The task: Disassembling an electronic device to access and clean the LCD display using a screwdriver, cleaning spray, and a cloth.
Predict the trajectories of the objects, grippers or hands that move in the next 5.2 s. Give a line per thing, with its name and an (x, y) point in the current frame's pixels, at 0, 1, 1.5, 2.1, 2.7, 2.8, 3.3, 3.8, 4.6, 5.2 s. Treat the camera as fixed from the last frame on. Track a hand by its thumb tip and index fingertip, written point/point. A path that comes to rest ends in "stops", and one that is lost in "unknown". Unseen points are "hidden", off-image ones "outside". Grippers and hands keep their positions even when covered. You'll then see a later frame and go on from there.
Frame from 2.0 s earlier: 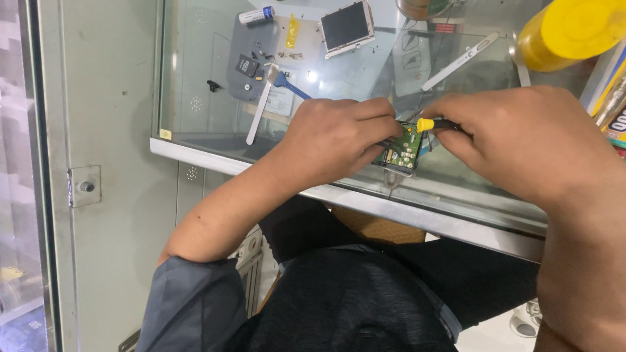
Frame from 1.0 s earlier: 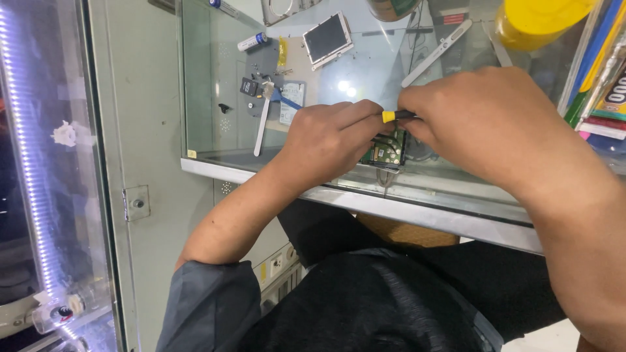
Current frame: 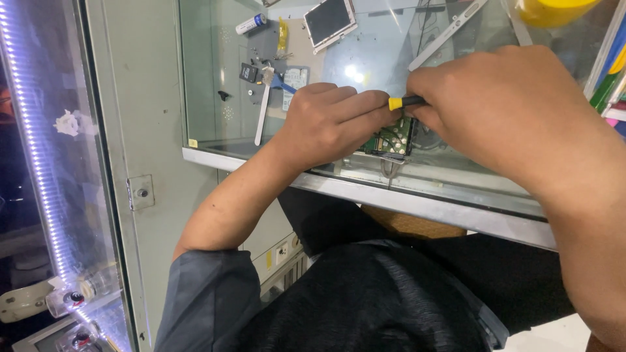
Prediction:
black screwdriver with yellow cap: (411, 101) (411, 102) (413, 101) (428, 70) (399, 74) (401, 81) (269, 41) (318, 62) (332, 74) (333, 76)
black curved tweezers: hidden hidden hidden (285, 79) (269, 121) stops
left hand: (390, 102)/(390, 112) (392, 106)/(400, 110) (398, 109)/(400, 110) (297, 97)/(289, 73) (263, 126)/(269, 111) (258, 126)/(272, 114) (221, 3)/outside (326, 71)/(331, 67) (345, 82)/(347, 77) (345, 87)/(351, 80)
right hand: (422, 113)/(443, 106) (423, 108)/(443, 103) (422, 108)/(446, 106) (414, 95)/(427, 59) (394, 82)/(394, 63) (394, 93)/(390, 77) (415, 114)/(410, 86) (413, 135)/(406, 101) (409, 132)/(409, 113) (411, 132)/(409, 112)

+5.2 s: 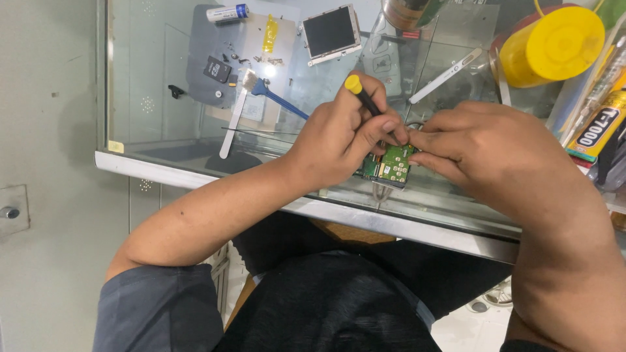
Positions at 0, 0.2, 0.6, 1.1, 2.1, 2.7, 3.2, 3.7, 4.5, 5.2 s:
black screwdriver with yellow cap: (371, 106) (385, 129) (449, 155) hidden hidden hidden hidden hidden (419, 180) (432, 181)
left hand: (389, 121)/(384, 111) (404, 144)/(399, 130) (445, 164)/(471, 139) (454, 180)/(469, 180) (463, 186)/(475, 161) (436, 180)/(457, 164) (428, 172)/(459, 176) (420, 176)/(457, 180) (417, 180)/(459, 148) (443, 193)/(460, 144)
right hand: (417, 163)/(411, 143) (420, 159)/(422, 150) (421, 155)/(430, 123) (449, 149)/(439, 148) (445, 153)/(421, 132) (421, 161)/(423, 146) (430, 165)/(441, 169) (413, 166)/(401, 154) (407, 157)/(404, 139) (403, 161)/(409, 130)

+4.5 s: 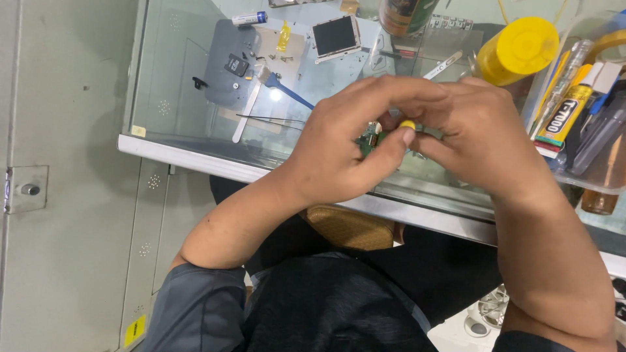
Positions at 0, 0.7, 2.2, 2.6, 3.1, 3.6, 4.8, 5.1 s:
black screwdriver with yellow cap: (407, 128) (417, 128) (392, 111) hidden hidden hidden (389, 79) (362, 97)
left hand: (406, 131)/(436, 95) (427, 139)/(437, 95) (408, 116)/(408, 97) (379, 148)/(395, 122) (381, 177)/(386, 124) (383, 177)/(387, 125) (390, 86)/(405, 70) (354, 80)/(348, 82)
right hand: (400, 135)/(397, 119) (396, 138)/(402, 113) (392, 142)/(402, 116) (440, 135)/(412, 119) (416, 151)/(410, 130) (415, 146)/(411, 128) (412, 146)/(406, 128) (413, 149)/(398, 125)

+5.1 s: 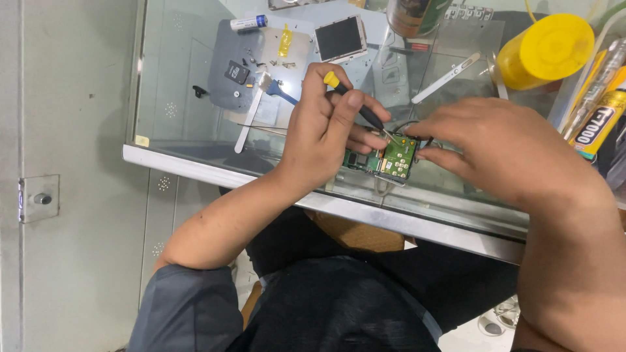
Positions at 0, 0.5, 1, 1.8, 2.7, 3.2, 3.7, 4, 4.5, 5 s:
black screwdriver with yellow cap: (365, 110) (363, 113) (373, 117) hidden (428, 156) (430, 148) (431, 141) (432, 138) (426, 139) (545, 120)
opened camera body with green circuit board: (382, 155) (379, 160) (381, 161) hidden hidden hidden hidden hidden (389, 162) (396, 167)
left hand: (355, 93)/(350, 93) (357, 92)/(351, 99) (373, 108)/(368, 107) (420, 151)/(439, 145) (435, 157)/(437, 141) (411, 137)/(448, 145) (398, 134)/(439, 143) (475, 179)/(424, 130) (390, 150)/(396, 148) (397, 140)/(402, 144)
right hand: (422, 160)/(407, 133) (422, 153)/(408, 142) (421, 155)/(406, 144) (427, 146)/(444, 140) (422, 165)/(402, 135) (425, 155)/(423, 159) (425, 155)/(421, 157) (420, 159)/(437, 140) (431, 153)/(411, 64) (520, 131)/(581, 8)

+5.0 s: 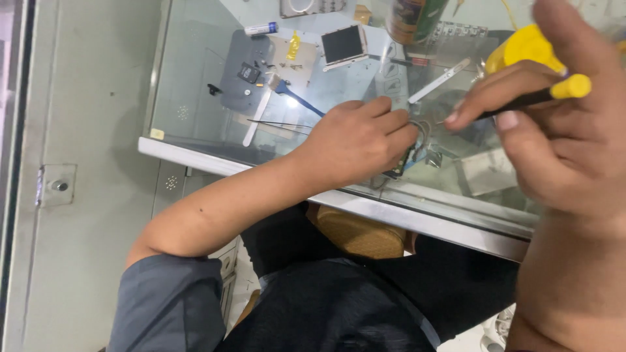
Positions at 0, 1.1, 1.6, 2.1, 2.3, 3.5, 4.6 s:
black screwdriver with yellow cap: (523, 101) (445, 122) (446, 124) (443, 126) (441, 128) (438, 134) (447, 131)
opened camera body with green circuit board: (396, 162) (376, 152) stops
small blue brush: (302, 102) (302, 102) (302, 102) (302, 102) (302, 102) (302, 102) (284, 109)
left hand: (397, 134)/(401, 137) (232, 90)/(231, 94) (232, 87)/(233, 90) (244, 34)/(248, 39) (252, 42)/(268, 43) (284, 43)/(285, 47) (251, 77)/(267, 93)
right hand: (504, 114)/(546, 3) (439, 134)/(423, 88) (440, 135)/(423, 90) (436, 137)/(419, 92) (435, 139)/(416, 92) (436, 144)/(413, 96) (445, 140)/(422, 96)

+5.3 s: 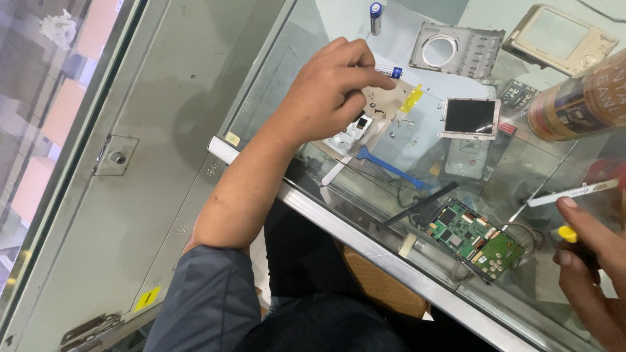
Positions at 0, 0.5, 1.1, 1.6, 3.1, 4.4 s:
black screwdriver with yellow cap: (581, 250) (589, 246) (558, 236) (549, 236) (571, 249) (596, 251)
left hand: (352, 88)/(392, 86) (393, 116)/(398, 117) (396, 112)/(397, 115) (399, 110)/(398, 117) (522, 203)/(512, 209) (400, 87)/(397, 96)
right hand: (569, 256)/(561, 202) (579, 258)/(572, 201) (546, 245)/(535, 194) (534, 246)/(524, 205) (532, 224)/(543, 219) (565, 229)/(568, 227)

